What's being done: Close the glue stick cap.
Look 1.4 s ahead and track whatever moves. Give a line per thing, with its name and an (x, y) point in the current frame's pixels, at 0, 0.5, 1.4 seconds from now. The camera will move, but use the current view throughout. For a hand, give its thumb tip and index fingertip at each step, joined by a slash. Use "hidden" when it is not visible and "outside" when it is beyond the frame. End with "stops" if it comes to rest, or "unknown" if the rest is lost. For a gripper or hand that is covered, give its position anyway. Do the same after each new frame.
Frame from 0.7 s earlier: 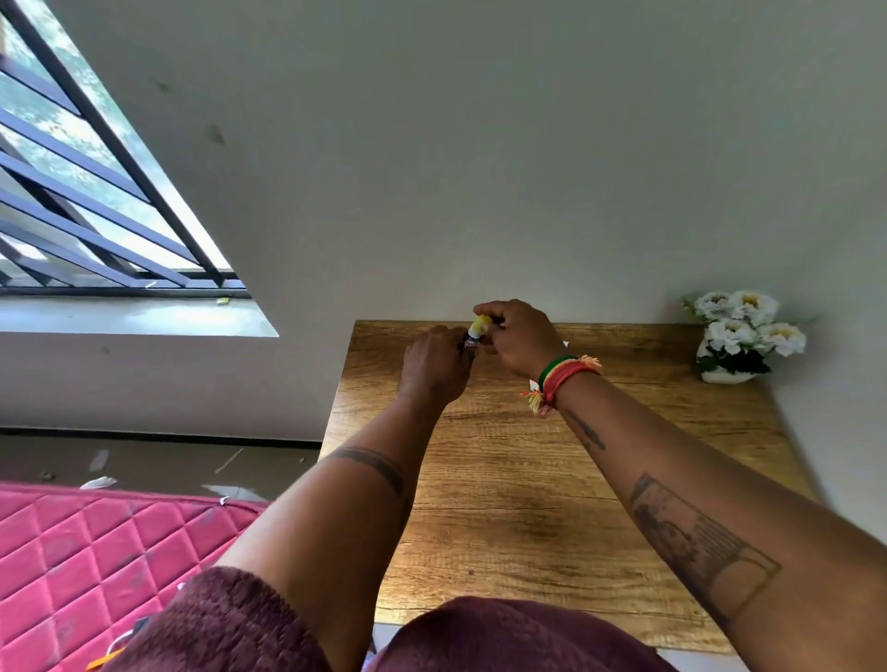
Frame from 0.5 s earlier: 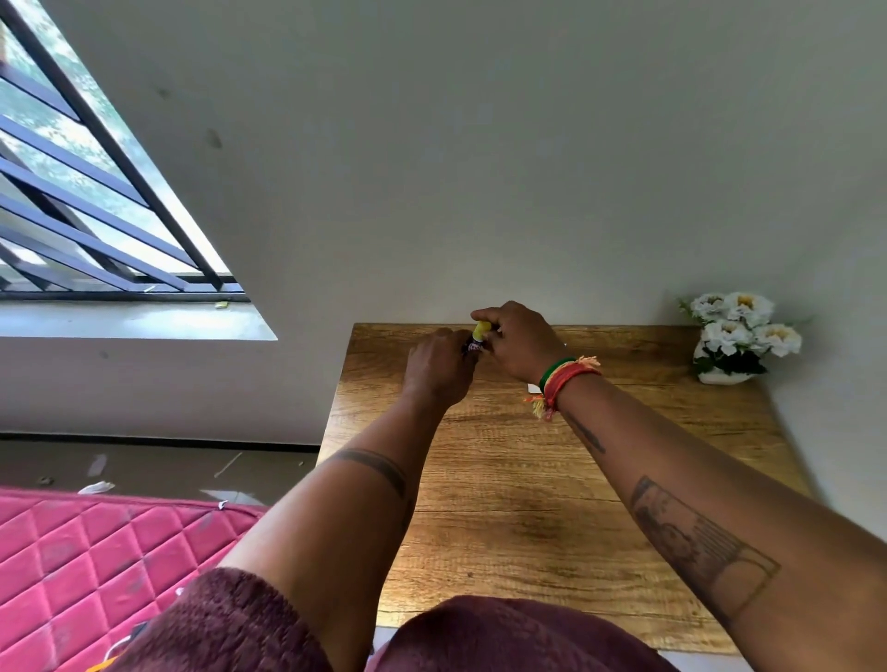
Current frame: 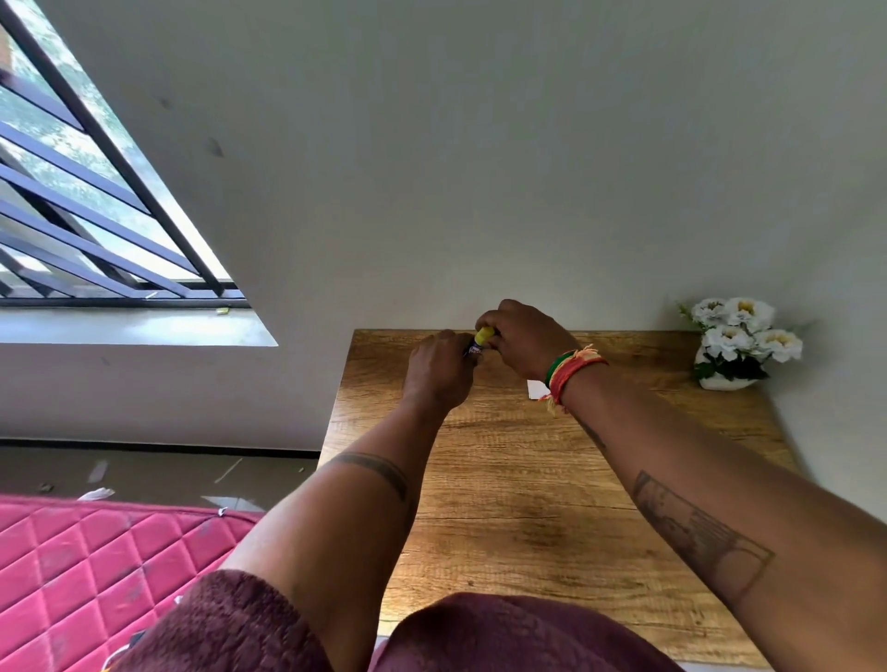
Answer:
right hand: (488, 339)/(479, 329) (489, 347)/(482, 338) (512, 354)/(509, 339)

